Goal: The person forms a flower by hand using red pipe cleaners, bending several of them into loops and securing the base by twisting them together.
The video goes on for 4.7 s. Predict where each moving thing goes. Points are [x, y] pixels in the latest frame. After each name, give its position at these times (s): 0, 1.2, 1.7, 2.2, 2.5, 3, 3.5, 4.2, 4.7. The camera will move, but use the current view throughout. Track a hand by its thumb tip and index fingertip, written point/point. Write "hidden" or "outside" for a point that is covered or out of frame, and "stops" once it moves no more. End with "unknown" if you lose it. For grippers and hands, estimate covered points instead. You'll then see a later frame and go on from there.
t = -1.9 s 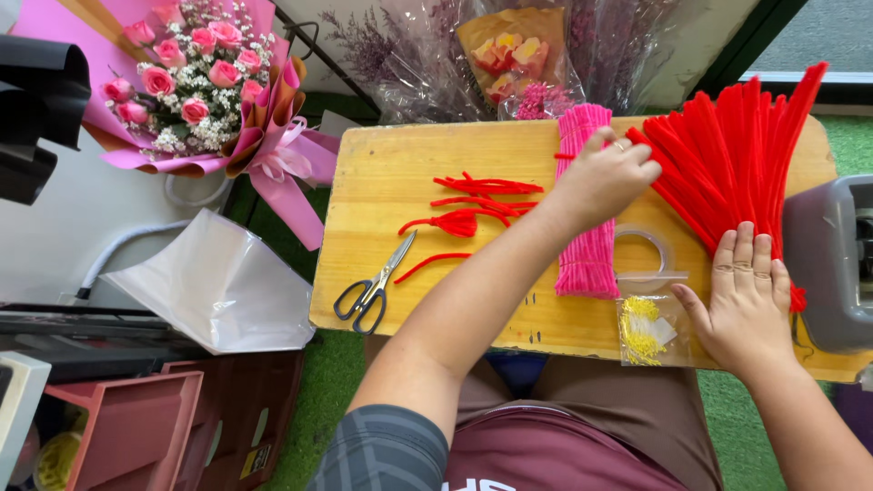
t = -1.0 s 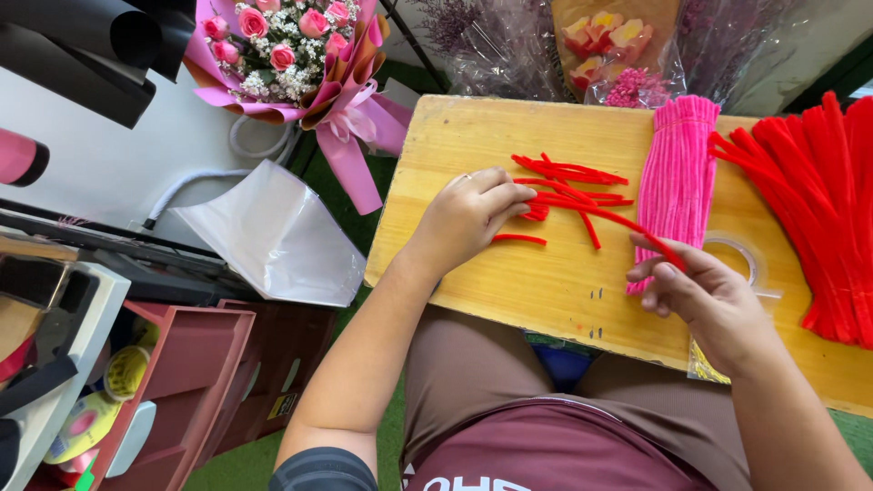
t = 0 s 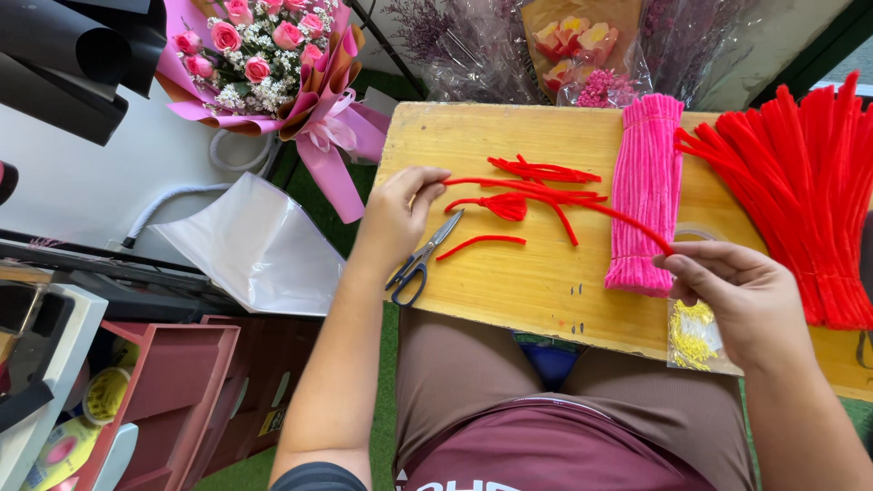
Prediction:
long red pipe cleaner: [566, 199] [613, 159] [548, 221] [533, 241] [534, 245] [530, 233] [532, 244] [544, 263] [579, 276]
left hand: [439, 185]/[448, 178] [582, 255]/[571, 251] [526, 217]/[558, 196] [518, 242]/[551, 230] [509, 258]/[553, 241] [522, 244]/[545, 236] [529, 237]/[530, 237] [541, 253]/[548, 247] [563, 276]/[558, 258]
right hand: [671, 264]/[670, 248] [586, 272]/[585, 267] [554, 330]/[582, 308] [553, 351]/[584, 326] [554, 354]/[585, 331] [552, 356]/[585, 332] [564, 352]/[595, 332] [598, 315]/[587, 270] [593, 282]/[599, 272]

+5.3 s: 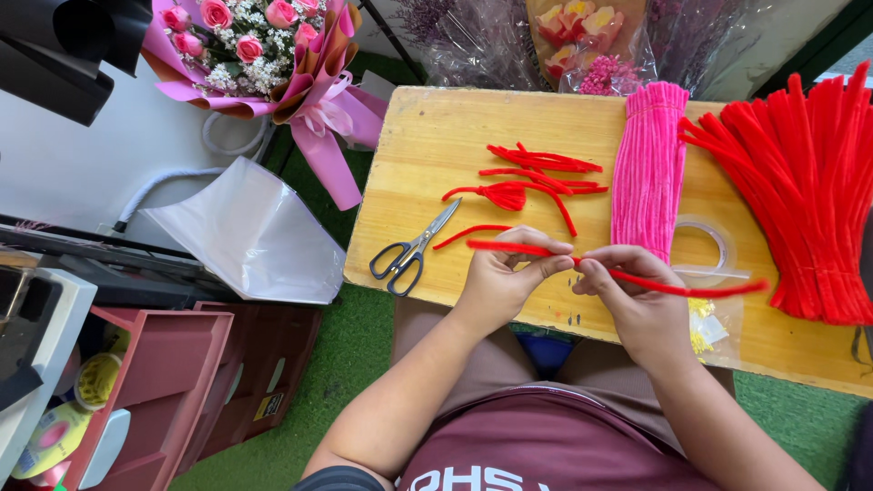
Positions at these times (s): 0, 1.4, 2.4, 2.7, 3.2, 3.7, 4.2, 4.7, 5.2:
long red pipe cleaner: [584, 263] [616, 249] [599, 225] [602, 229] [605, 231] [615, 234] [618, 230] [617, 223] [612, 224]
short red pipe cleaner piece: [472, 229] [472, 229] [567, 227] [588, 219] [590, 223] [602, 229] [601, 222] stops
left hand: [572, 263]/[566, 246] [521, 256]/[519, 233] [569, 223]/[566, 208] [584, 210]/[576, 203] [589, 218]/[579, 214] [576, 240]/[608, 217] [580, 232]/[596, 217] [587, 230]/[604, 213] [583, 227]/[593, 221]
right hand: [585, 264]/[588, 256] [615, 248]/[617, 250] [598, 227]/[603, 224] [601, 227]/[602, 220] [593, 231]/[595, 221] [603, 235]/[591, 237] [607, 232]/[599, 226] [609, 229]/[606, 224] [594, 227]/[601, 219]

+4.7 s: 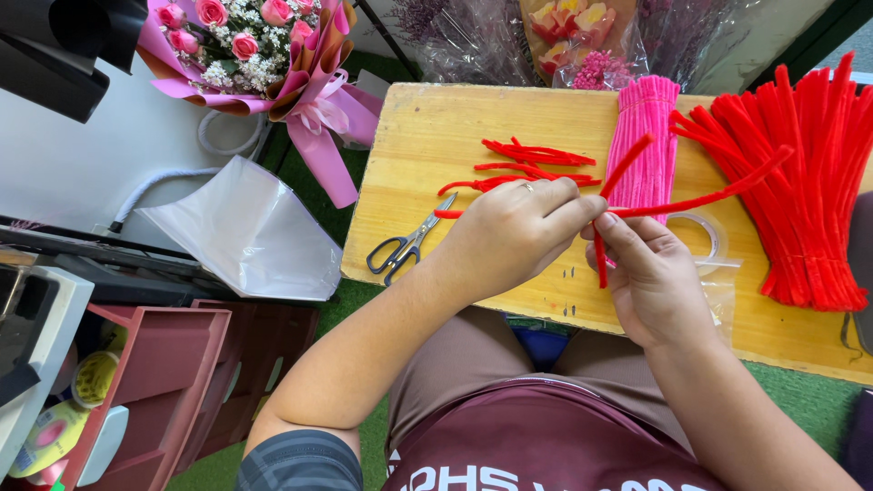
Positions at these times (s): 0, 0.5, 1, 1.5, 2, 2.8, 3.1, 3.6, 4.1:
long red pipe cleaner: [611, 213] [606, 213] [598, 205] [611, 202] [605, 209] [610, 206] [602, 209] [596, 199] [594, 201]
short red pipe cleaner piece: [599, 207] [591, 205] [585, 226] [591, 227] [589, 207] [596, 205] [590, 217] [584, 225] [581, 218]
left hand: [581, 220]/[598, 202] [577, 215]/[588, 210] [579, 211]/[584, 212] [585, 211]/[595, 201] [594, 209]/[585, 205] [574, 217]/[591, 207] [581, 211]/[582, 202] [581, 202]/[586, 204] [577, 200]/[577, 196]
right hand: [604, 220]/[601, 215] [589, 217]/[596, 209] [595, 211]/[603, 205] [604, 207]/[603, 215] [597, 214]/[597, 205] [599, 211]/[602, 204] [596, 219]/[601, 203] [592, 205]/[595, 193] [594, 212]/[596, 193]

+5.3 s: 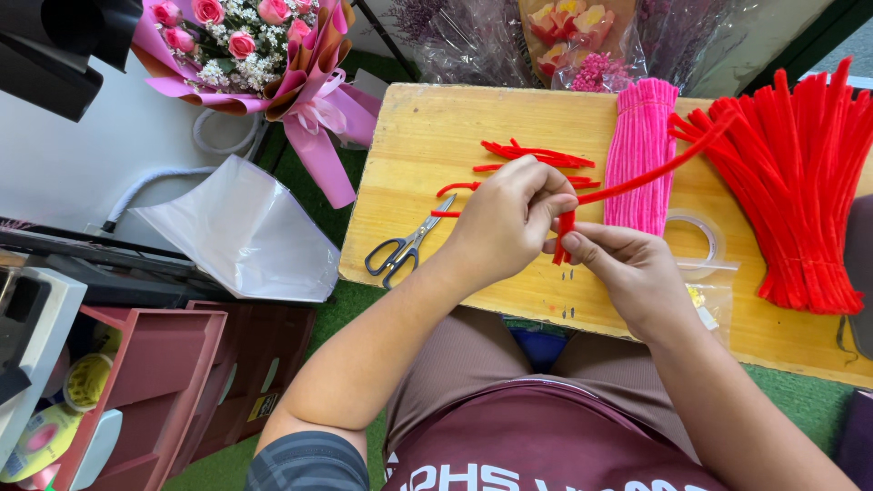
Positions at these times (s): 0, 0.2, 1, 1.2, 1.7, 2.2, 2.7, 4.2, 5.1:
long red pipe cleaner: [584, 199] [586, 191] [581, 177] [581, 175] [583, 196] [580, 213] [689, 189] [615, 206] [616, 210]
short red pipe cleaner piece: [565, 226] [575, 218] [575, 205] [575, 205] [569, 222] [566, 239] [660, 216] [605, 235] [607, 242]
left hand: [570, 193]/[569, 198] [572, 187]/[569, 193] [563, 176]/[562, 181] [565, 176]/[564, 180] [565, 194]/[565, 203] [566, 210]/[573, 206] [609, 203]/[616, 179] [584, 166]/[592, 181] [598, 202]/[594, 208]
right hand: [564, 236]/[560, 224] [559, 246]/[565, 221] [578, 242]/[589, 236] [582, 240]/[594, 239] [624, 219]/[600, 213] [575, 225]/[576, 211] [679, 188]/[693, 186] [620, 218]/[606, 193] [609, 228]/[616, 200]

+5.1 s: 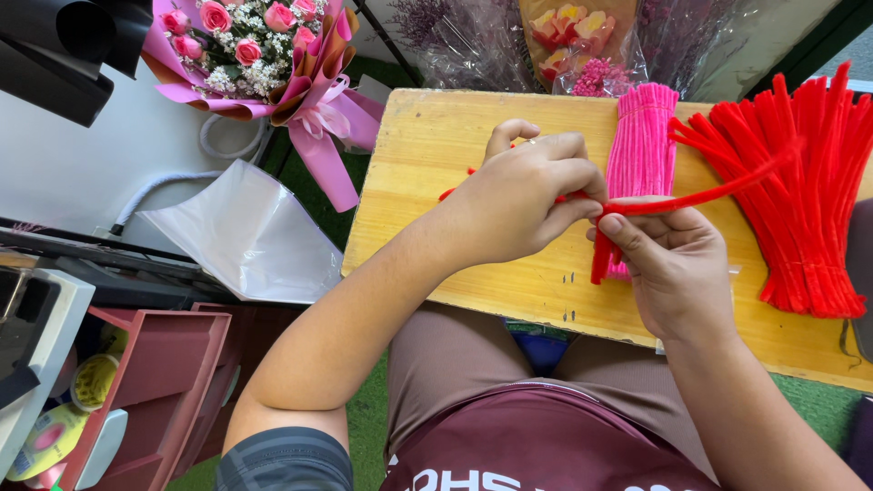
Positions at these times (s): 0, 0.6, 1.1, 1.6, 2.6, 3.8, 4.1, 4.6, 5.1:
short red pipe cleaner piece: [606, 241] [596, 226] [600, 232] [604, 238] [601, 245] [602, 242] [602, 242] [611, 246] [601, 245]
short red pipe cleaner piece: [599, 245] [591, 233] [596, 235] [600, 239] [597, 242] [586, 208] [570, 247] [575, 250] [576, 182]
left hand: [596, 201]/[592, 207] [582, 202]/[570, 206] [575, 197]/[567, 210] [581, 199]/[571, 209] [582, 203]/[569, 215] [578, 207]/[579, 203] [576, 209]/[573, 218] [579, 222]/[590, 205] [585, 212]/[569, 218]
right hand: [608, 228]/[615, 200] [592, 239]/[603, 216] [595, 229]/[595, 205] [602, 216]/[603, 208] [594, 232]/[593, 211] [593, 224]/[602, 202] [593, 225]/[602, 211] [607, 224]/[607, 204] [596, 229]/[599, 204]

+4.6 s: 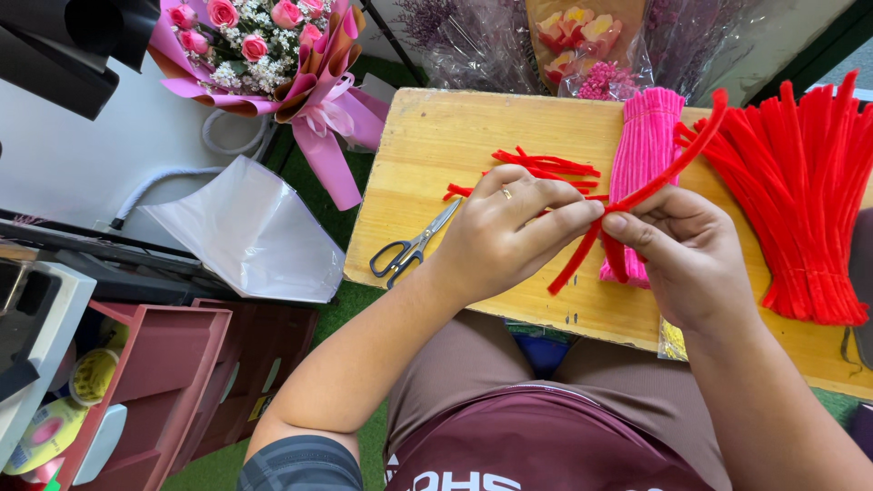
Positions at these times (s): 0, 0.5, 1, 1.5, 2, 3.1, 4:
long red pipe cleaner: [614, 207] [608, 212] [618, 203] [614, 202] [612, 197] [612, 200] [600, 183]
short red pipe cleaner piece: [615, 250] [606, 248] [615, 246] [610, 241] [611, 238] [607, 241] [600, 213]
short red pipe cleaner piece: [580, 252] [582, 184] [596, 178] [600, 215] [603, 229] [597, 234] [583, 217]
left hand: [585, 224]/[596, 208] [591, 215]/[575, 220] [585, 215]/[603, 195] [589, 209]/[586, 208] [594, 204]/[590, 203] [589, 206]/[583, 211] [576, 190]/[574, 197]
right hand: [612, 227]/[612, 207] [601, 232]/[604, 207] [614, 221]/[619, 198] [608, 221]/[616, 201] [612, 214]/[622, 204] [601, 225]/[602, 203] [598, 235]/[584, 216]

